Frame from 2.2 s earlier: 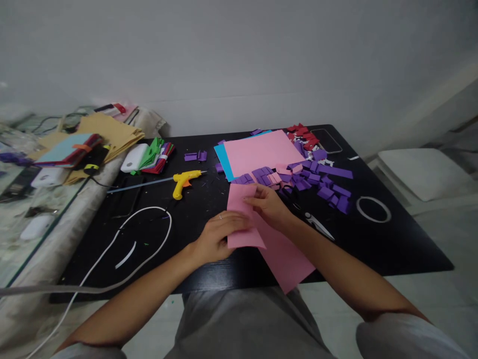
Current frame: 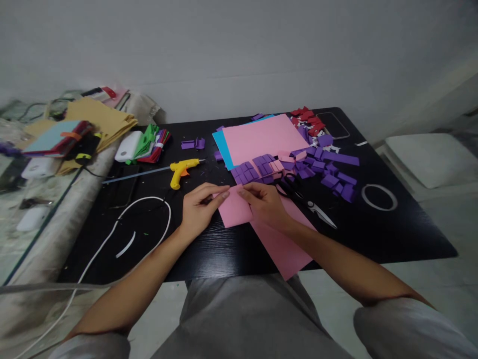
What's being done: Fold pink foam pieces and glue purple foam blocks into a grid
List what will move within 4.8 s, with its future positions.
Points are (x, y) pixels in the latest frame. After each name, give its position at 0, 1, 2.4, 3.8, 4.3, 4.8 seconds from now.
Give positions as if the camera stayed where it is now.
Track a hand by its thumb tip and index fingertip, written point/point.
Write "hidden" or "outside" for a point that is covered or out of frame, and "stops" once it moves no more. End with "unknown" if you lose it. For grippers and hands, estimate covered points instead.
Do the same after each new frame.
narrow pink foam strip: (235, 207) (232, 216) (221, 197) (229, 212) (223, 221) (229, 211)
left hand: (228, 193)/(230, 189) (225, 193)/(225, 198) (206, 178)/(206, 182) (224, 193)/(225, 197) (228, 196)/(222, 202) (223, 192)/(220, 197)
right hand: (236, 191)/(236, 195) (231, 202)/(230, 204) (236, 192)/(242, 186) (238, 192)/(241, 196) (233, 200)/(235, 204) (233, 200)/(238, 194)

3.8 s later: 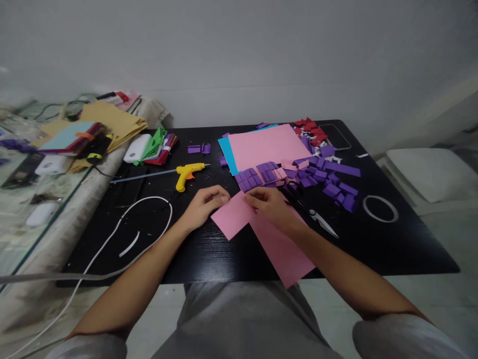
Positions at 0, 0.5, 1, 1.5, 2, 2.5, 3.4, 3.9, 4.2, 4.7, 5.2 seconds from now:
narrow pink foam strip: (232, 216) (227, 225) (232, 215) (231, 201) (230, 200) (230, 199) (230, 197) (234, 210) (238, 207) (240, 225) (233, 235)
left hand: (228, 197)/(229, 201) (232, 200)/(226, 206) (228, 196)/(224, 201) (221, 187)/(219, 193) (224, 189)/(220, 193) (223, 187)/(219, 192) (219, 183)/(221, 188) (230, 192)/(229, 195) (232, 194)/(227, 200) (237, 206)/(234, 209) (235, 216)/(233, 218)
right hand: (242, 197)/(244, 201) (237, 205)/(238, 208) (237, 204)/(241, 198) (240, 198)/(245, 193) (245, 193)/(246, 191) (247, 191)/(248, 191) (248, 189)/(249, 190) (241, 198)/(242, 199) (243, 197)/(244, 200) (240, 203)/(241, 205) (241, 216)/(241, 215)

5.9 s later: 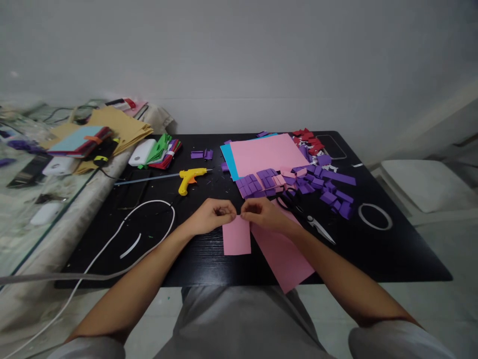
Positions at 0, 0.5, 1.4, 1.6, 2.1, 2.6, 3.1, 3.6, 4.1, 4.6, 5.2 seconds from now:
narrow pink foam strip: (237, 236) (244, 237) (241, 239) (236, 235) (230, 235) (233, 234) (239, 227) (236, 216) (230, 218) (236, 207) (222, 196)
purple block grid with pink blocks: (268, 179) (268, 179) (268, 179) (268, 179) (268, 179) (268, 179) (268, 179) (268, 179) (268, 179) (268, 179) (255, 174)
left hand: (236, 217)/(234, 220) (234, 218)/(233, 220) (237, 219)/(235, 221) (234, 215)/(231, 218) (233, 215)/(231, 218) (236, 215)/(233, 218) (225, 210)/(226, 210) (224, 198)/(222, 201) (224, 199)/(226, 197) (232, 204)/(229, 202) (218, 194)/(217, 192)
right hand: (240, 217)/(243, 217) (238, 218)/(239, 219) (238, 218)/(240, 218) (242, 215)/(242, 216) (241, 216)/(243, 217) (237, 215)/(239, 216) (243, 208)/(244, 209) (245, 211)/(237, 196) (241, 211)/(237, 200) (242, 203)/(241, 204) (267, 194)/(257, 189)

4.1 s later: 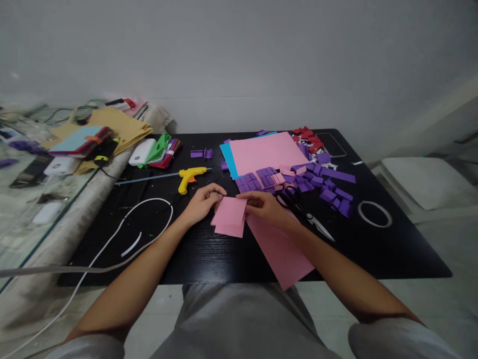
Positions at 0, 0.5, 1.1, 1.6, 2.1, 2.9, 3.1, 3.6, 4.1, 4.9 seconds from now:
narrow pink foam strip: (229, 216) (235, 205) (222, 195) (223, 195) (225, 196) (234, 195) (230, 195) (232, 209) (230, 214) (225, 223)
purple block grid on pink backing: (248, 183) (248, 183) (253, 191) (256, 189) (258, 188) (249, 186) (233, 191) (230, 190) (231, 193) (226, 206)
purple block grid with pink blocks: (267, 177) (267, 177) (254, 172) stops
left hand: (224, 197)/(225, 195) (231, 203)/(228, 201) (217, 193)/(217, 191) (218, 193)/(217, 191) (220, 193)/(216, 192) (228, 194)/(223, 195) (231, 203)/(230, 197) (229, 196)/(229, 192) (231, 204)/(232, 192) (226, 212)/(225, 206)
right hand: (240, 209)/(236, 199) (241, 201)/(240, 203) (266, 193)/(256, 188) (258, 195)/(260, 180) (269, 170)/(256, 184) (245, 192)/(250, 194) (229, 198)/(234, 197) (238, 199)/(245, 179) (236, 200)/(238, 195) (233, 212)/(233, 211)

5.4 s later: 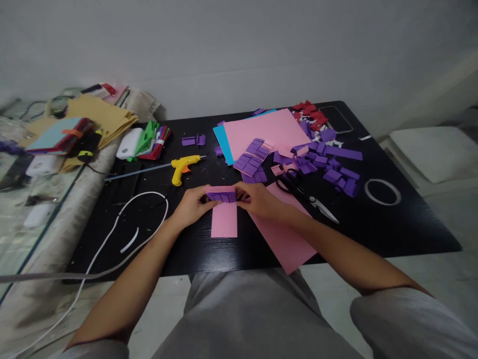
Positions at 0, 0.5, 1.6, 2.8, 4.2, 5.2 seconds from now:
purple block grid on pink backing: (221, 196) (221, 196) (217, 199) (210, 197) (220, 197) (221, 195)
right hand: (238, 202)/(229, 195) (239, 203)/(227, 196) (233, 204)/(225, 195) (230, 199)/(227, 195) (227, 196)/(227, 193) (228, 192)/(225, 187)

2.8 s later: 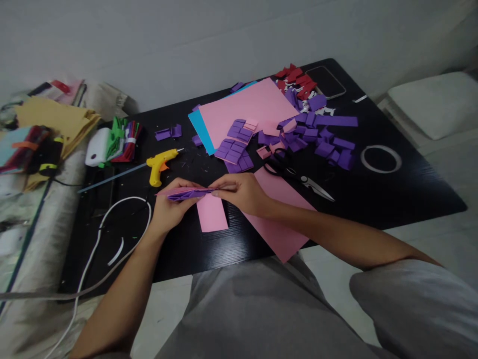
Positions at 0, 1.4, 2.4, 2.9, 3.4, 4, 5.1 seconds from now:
purple block grid on pink backing: (190, 194) (201, 193) (202, 190) (203, 190) (204, 195) (207, 193) (208, 193)
left hand: (203, 195)/(197, 190) (206, 202)/(202, 189) (198, 192)/(195, 184) (197, 190)/(198, 183) (192, 191)/(201, 193) (197, 196)/(200, 196) (202, 191)/(196, 182)
right hand: (212, 193)/(208, 189) (209, 190)/(209, 187) (208, 186)/(205, 181) (209, 186)/(203, 182) (214, 183)/(206, 188) (206, 186)/(204, 181) (204, 181)/(208, 178)

